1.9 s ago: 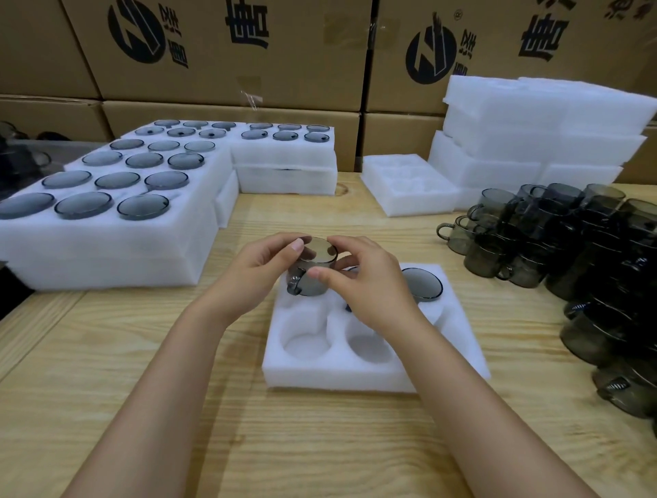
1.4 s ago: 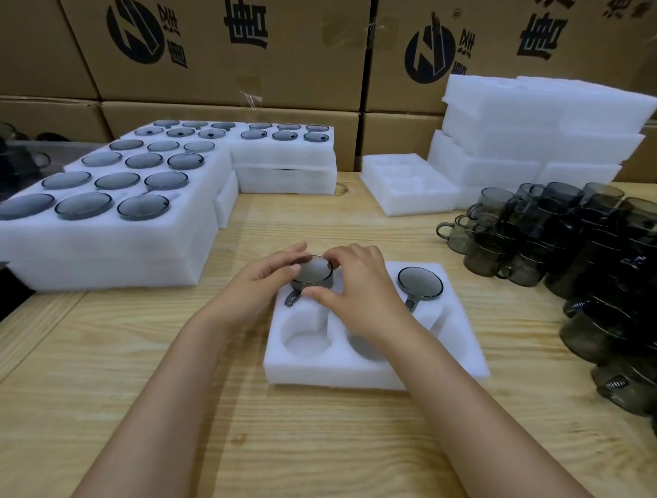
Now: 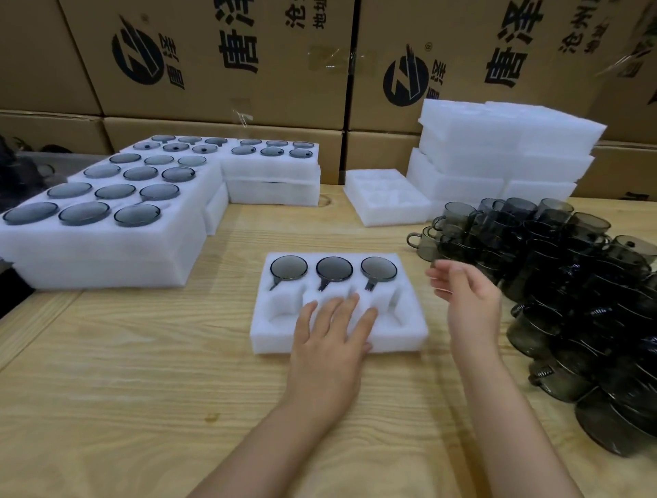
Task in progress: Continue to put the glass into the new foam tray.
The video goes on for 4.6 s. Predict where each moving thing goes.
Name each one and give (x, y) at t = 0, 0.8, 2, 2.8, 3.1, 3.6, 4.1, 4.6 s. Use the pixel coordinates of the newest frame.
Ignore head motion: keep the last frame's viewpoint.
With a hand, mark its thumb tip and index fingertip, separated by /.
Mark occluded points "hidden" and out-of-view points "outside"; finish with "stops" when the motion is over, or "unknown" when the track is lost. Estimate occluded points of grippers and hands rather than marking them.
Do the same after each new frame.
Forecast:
smoky glass cup: (452, 252) (445, 272) (384, 295) (392, 295) (393, 298) (399, 291) (392, 294) (392, 291)
left hand: (356, 347)/(366, 319) (425, 363)/(433, 360) (406, 315)/(370, 279) (369, 292)/(383, 279) (368, 289)/(380, 277) (378, 329)/(368, 307) (381, 332)/(383, 293) (382, 356)/(376, 298)
right hand: (453, 269)/(433, 264) (445, 280)/(437, 270) (404, 283)/(391, 251) (376, 308)/(401, 254) (382, 304)/(395, 261) (385, 287)/(403, 260) (380, 301)/(392, 264) (387, 305)/(397, 275)

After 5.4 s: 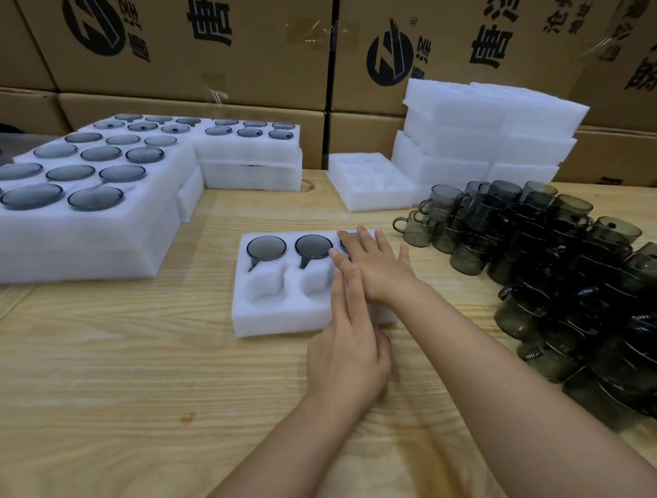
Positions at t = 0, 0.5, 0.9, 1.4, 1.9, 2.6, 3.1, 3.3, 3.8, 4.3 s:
smoky glass cup: (445, 201) (443, 195) (441, 196) (385, 225) (339, 281) (339, 268) (362, 263) (337, 259) (314, 262) (315, 269)
left hand: (374, 325)/(348, 261) (364, 338)/(350, 289) (370, 334)/(351, 281) (348, 282)/(342, 239) (320, 259)/(351, 263) (369, 281)/(331, 232) (298, 282)/(298, 284) (302, 285)/(301, 292) (296, 268)/(296, 243) (300, 265)/(301, 249)
right hand: (332, 252)/(339, 230) (419, 211)/(421, 197) (445, 207)/(445, 203) (399, 232)/(395, 224) (366, 269)/(355, 263) (321, 278)/(346, 236) (338, 274)/(375, 227) (316, 272)/(339, 226) (303, 275)/(303, 235) (322, 244)/(310, 222)

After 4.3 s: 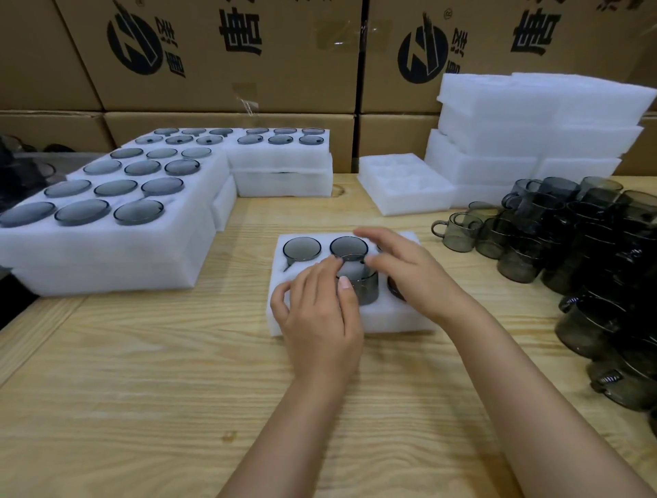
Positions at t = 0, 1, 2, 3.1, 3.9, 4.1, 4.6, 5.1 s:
smoky glass cup: (534, 213) (534, 213) (524, 207) (347, 260) (302, 272) (301, 273) (296, 275) (299, 290)
left hand: (340, 276)/(339, 258) (372, 287)/(364, 256) (366, 286)/(366, 267) (380, 272)/(335, 242) (309, 296)/(280, 244) (308, 295)/(280, 245) (303, 281)/(287, 254) (311, 295)/(298, 261)
right hand: (361, 253)/(348, 229) (368, 254)/(364, 243) (519, 221)/(530, 203) (364, 280)/(374, 240) (304, 303)/(321, 247) (301, 304)/(317, 250) (307, 258)/(309, 242) (270, 243)/(267, 237)

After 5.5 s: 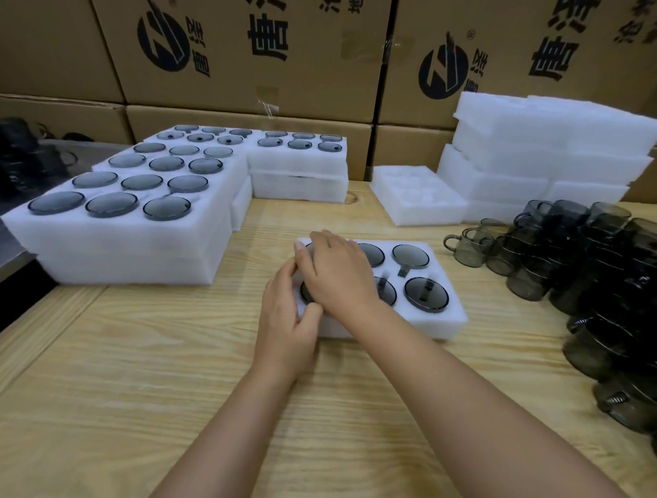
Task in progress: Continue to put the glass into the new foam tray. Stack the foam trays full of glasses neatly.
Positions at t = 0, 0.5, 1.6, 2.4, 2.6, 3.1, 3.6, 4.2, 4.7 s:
white foam tray: (376, 289) (373, 284) (294, 204) stops
white foam tray: (417, 194) (417, 194) (417, 194) (427, 194) (416, 181) (378, 249) (381, 326) (387, 339) (387, 339)
smoky glass cup: (311, 293) (260, 199) stops
smoky glass cup: (594, 348) (594, 348) (594, 348) (594, 348) (594, 348) (594, 348) (594, 348) (599, 338) (515, 328)
left hand: (314, 301)/(314, 255) (313, 293)/(303, 249) (299, 301)/(269, 258) (297, 297)/(267, 256) (295, 296)/(267, 256) (267, 261)/(255, 247) (313, 302)/(310, 256) (313, 305)/(319, 267) (311, 303)/(318, 268)
right hand: (300, 242)/(311, 229) (351, 323)/(368, 296) (283, 218)/(294, 201) (406, 213)/(413, 206) (398, 204)/(407, 194) (457, 321)/(450, 303) (475, 354)/(458, 352) (542, 322)/(578, 317) (513, 333)/(490, 309)

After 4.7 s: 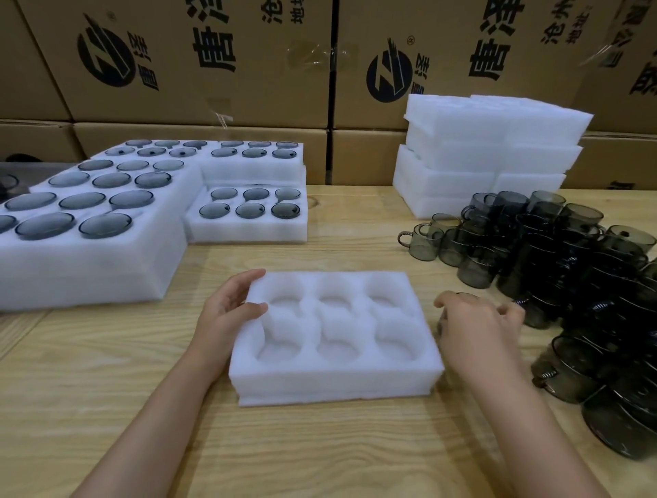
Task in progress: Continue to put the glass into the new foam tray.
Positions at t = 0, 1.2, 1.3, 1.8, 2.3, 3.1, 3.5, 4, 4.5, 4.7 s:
smoky glass cup: (459, 316) (410, 304) (413, 299) (396, 282) (400, 292) (396, 299) stops
smoky glass cup: (424, 242) (424, 242) (424, 242) (424, 242) (424, 242) (424, 242) (424, 242) (421, 242) (408, 252) (396, 236)
left hand: (262, 310)/(267, 275) (413, 335)/(417, 242) (417, 334)/(414, 245) (378, 284)/(384, 252) (372, 291)/(392, 255) (371, 299)/(377, 268) (260, 290)/(259, 269) (259, 298)/(259, 273) (259, 297)/(260, 273) (262, 294)/(259, 267)
right hand: (456, 322)/(436, 300) (376, 300)/(396, 256) (381, 290)/(405, 249) (399, 288)/(414, 250) (392, 288)/(408, 265) (374, 319)/(387, 275) (375, 319)/(385, 278) (405, 240)/(414, 230) (417, 249)/(409, 251) (400, 237)/(393, 238)

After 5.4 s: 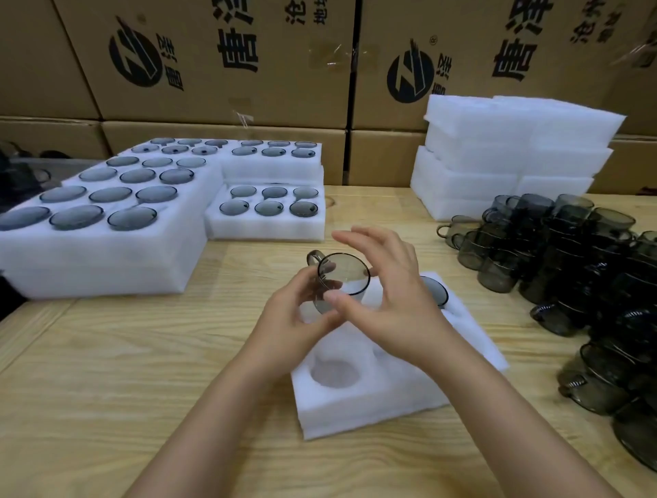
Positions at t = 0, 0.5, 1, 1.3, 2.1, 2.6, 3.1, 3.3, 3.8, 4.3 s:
smoky glass cup: (340, 281) (367, 278) (370, 277) (378, 280) (385, 286) (381, 293) stops
smoky glass cup: (499, 271) (499, 271) (499, 271) (499, 271) (499, 271) (499, 271) (499, 271) (499, 271) (492, 267) (474, 267)
left hand: (348, 312)/(338, 266) (367, 316)/(369, 259) (386, 305)/(378, 251) (370, 293)/(372, 245) (371, 293)/(380, 276) (356, 293)/(352, 259) (312, 297)/(305, 266) (307, 294)/(310, 266) (306, 296)/(313, 269) (308, 288)/(313, 264)
right hand: (327, 294)/(327, 237) (331, 292)/(381, 266) (378, 272)/(394, 271) (409, 282)/(402, 269) (402, 305)/(408, 295) (339, 241)/(345, 246) (344, 259)/(360, 279) (348, 260)/(364, 282) (457, 246)/(472, 238) (474, 272)/(481, 276)

